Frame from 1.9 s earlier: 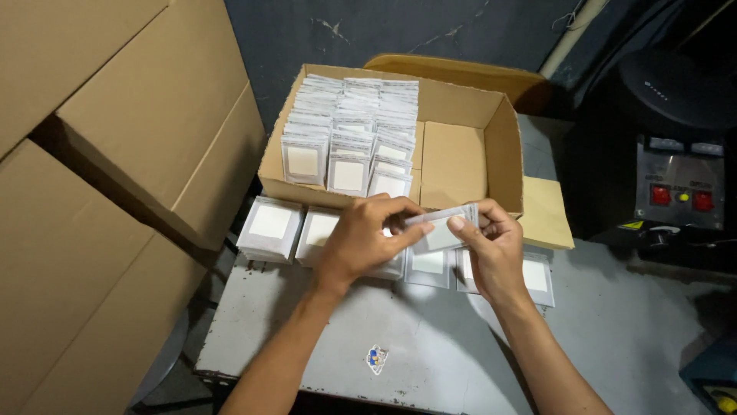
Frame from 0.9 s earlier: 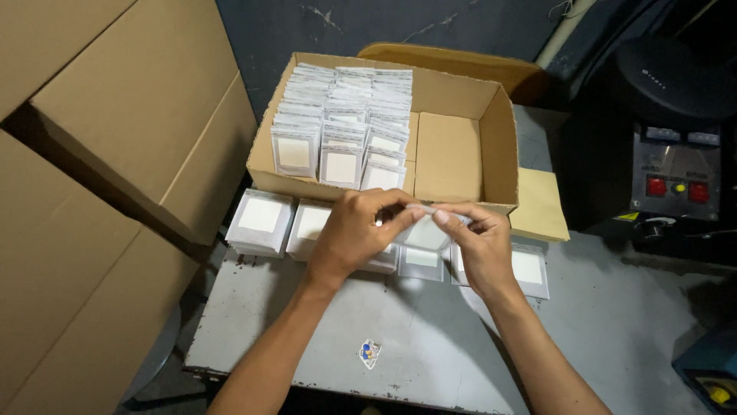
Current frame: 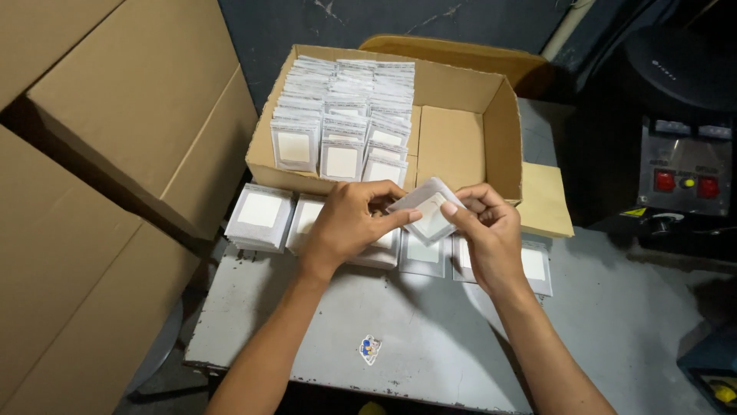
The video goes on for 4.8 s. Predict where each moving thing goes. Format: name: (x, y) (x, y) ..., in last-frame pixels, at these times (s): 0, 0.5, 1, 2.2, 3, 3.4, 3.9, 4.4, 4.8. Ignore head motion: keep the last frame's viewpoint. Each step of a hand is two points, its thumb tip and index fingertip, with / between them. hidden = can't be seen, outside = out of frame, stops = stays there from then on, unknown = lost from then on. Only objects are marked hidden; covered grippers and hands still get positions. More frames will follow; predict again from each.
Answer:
translucent sachet with white square patch: (430, 213) (436, 239) (433, 230) (421, 201) (433, 201) (427, 211) (424, 182) (426, 205) (418, 221)
left hand: (416, 216)/(409, 205) (423, 233)/(421, 232) (422, 219)/(419, 215) (419, 218)/(405, 199) (420, 212)/(413, 177) (420, 211)/(417, 193) (403, 186)/(396, 172) (411, 193)/(413, 190) (411, 195)/(409, 194)
right hand: (442, 205)/(449, 196) (433, 212)/(432, 208) (455, 198)/(449, 194) (434, 212)/(451, 178) (437, 213)/(439, 201) (440, 210)/(444, 204) (441, 207)/(444, 188) (428, 220)/(434, 204) (413, 235)/(416, 210)

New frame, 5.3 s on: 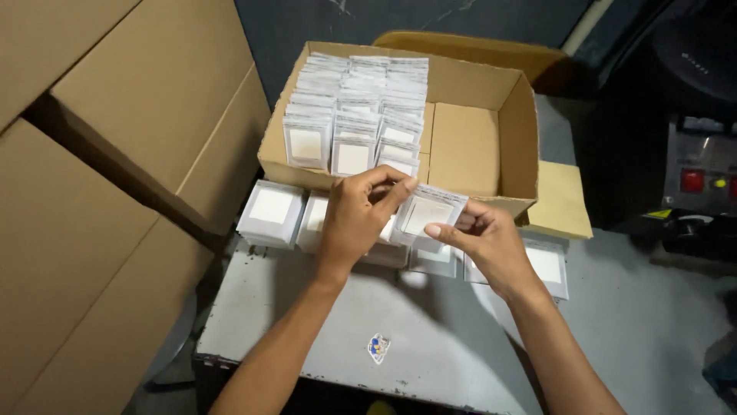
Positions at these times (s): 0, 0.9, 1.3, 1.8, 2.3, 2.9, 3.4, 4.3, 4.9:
translucent sachet with white square patch: (428, 217) (437, 194) (432, 186) (438, 196) (436, 195) (437, 223) (442, 203) (426, 201) (426, 226)
left hand: (413, 183)/(413, 189) (426, 219)/(417, 183) (414, 223)/(409, 167) (427, 217)/(418, 184) (421, 193)/(413, 201) (430, 220)/(427, 170) (428, 234)/(425, 164) (418, 200)/(409, 173) (418, 221)/(415, 204)
right hand: (418, 228)/(422, 207) (441, 215)/(454, 186) (440, 215)/(457, 183) (439, 214)/(451, 189) (456, 201)/(456, 193) (454, 211)/(451, 214) (452, 208)/(488, 159) (432, 219)/(443, 191) (445, 210)/(451, 205)

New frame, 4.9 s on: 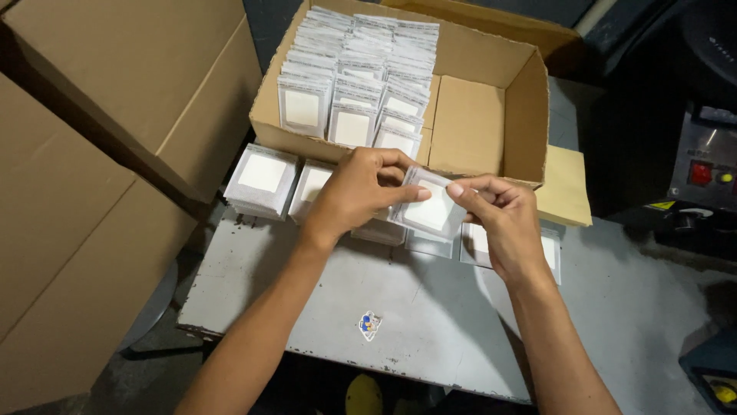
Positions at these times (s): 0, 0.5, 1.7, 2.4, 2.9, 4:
translucent sachet with white square patch: (431, 204) (432, 187) (386, 205) (379, 208) stops
left hand: (425, 198)/(422, 180) (423, 176)/(405, 136) (361, 178)/(363, 186) (353, 175)/(357, 190) (359, 172)/(359, 187) (359, 136)/(354, 127)
right hand: (452, 189)/(457, 184) (447, 197)/(463, 157) (405, 209)/(417, 198) (403, 214)/(420, 203) (402, 217)/(417, 207) (371, 234)/(361, 218)

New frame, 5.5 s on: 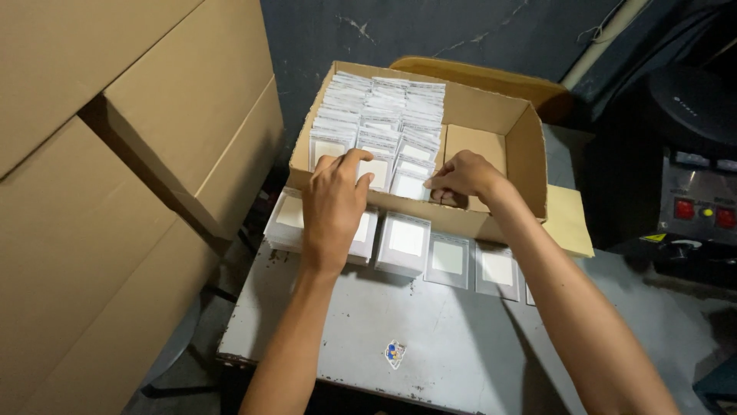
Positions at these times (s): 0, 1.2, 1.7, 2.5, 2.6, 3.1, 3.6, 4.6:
translucent sachet with white square patch: (410, 187) (449, 225) (460, 229) (455, 208) (459, 221) (476, 204) (469, 199) (459, 197)
left hand: (367, 178)/(371, 160) (452, 202)/(444, 204) (459, 204)/(454, 211) (463, 200)/(449, 211) (461, 214)/(444, 221) (468, 230)/(460, 218) (459, 226)/(452, 207) (453, 231)/(448, 200)
right hand: (435, 185)/(435, 184) (472, 207)/(472, 208) (473, 220)/(474, 211) (497, 207)/(476, 214) (471, 222)/(471, 214) (473, 221)/(480, 212) (464, 227)/(482, 192) (470, 220)/(476, 195)

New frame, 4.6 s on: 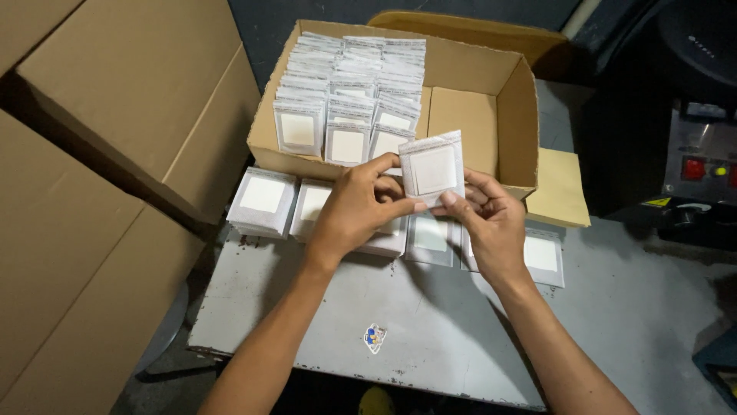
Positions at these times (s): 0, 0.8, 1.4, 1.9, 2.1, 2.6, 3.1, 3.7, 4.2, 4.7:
translucent sachet with white square patch: (433, 169) (429, 190) (432, 222) (431, 195) (436, 194) (435, 214) (433, 222) (435, 228) (431, 230) (435, 220)
left hand: (423, 210)/(418, 174) (422, 191)/(402, 215) (426, 196)/(427, 208) (407, 165)/(411, 181) (396, 156)/(403, 167) (424, 192)/(423, 167) (418, 198)/(419, 203) (419, 201)/(423, 205) (417, 203)/(419, 206) (419, 192)/(420, 192)
right hand: (444, 196)/(452, 167) (452, 191)/(447, 185) (447, 192)/(445, 197) (427, 203)/(434, 191) (439, 202)/(445, 193) (448, 204)/(446, 198) (449, 193)/(464, 162) (443, 200)/(457, 169) (438, 201)/(456, 157) (446, 201)/(460, 162)

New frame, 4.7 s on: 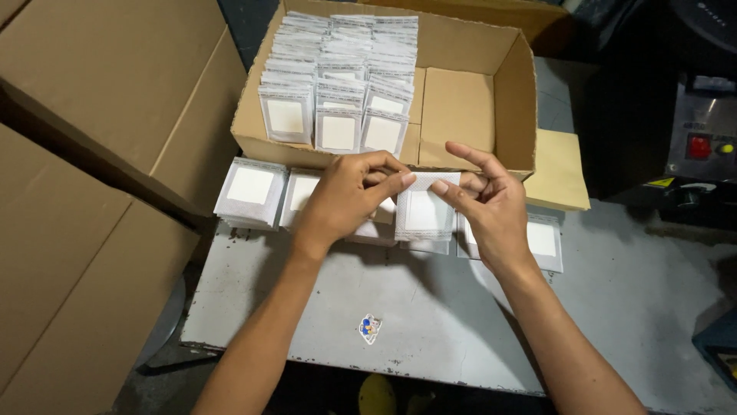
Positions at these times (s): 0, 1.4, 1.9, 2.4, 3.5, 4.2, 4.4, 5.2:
translucent sachet with white square patch: (427, 207) (418, 197) (405, 191) (426, 162) (429, 176) (428, 175) (438, 187) (426, 224)
left hand: (409, 180)/(410, 179) (410, 179)/(402, 148) (403, 157)/(389, 128) (408, 175)/(385, 115) (413, 177)/(395, 128) (404, 165)/(392, 133) (404, 168)/(398, 146) (411, 207)/(425, 182)
right hand: (438, 188)/(452, 146) (433, 184)/(428, 181) (417, 203)/(418, 207) (448, 171)/(442, 171) (440, 180)/(448, 160) (442, 184)/(454, 154) (454, 195)/(471, 149) (441, 229)/(435, 213)

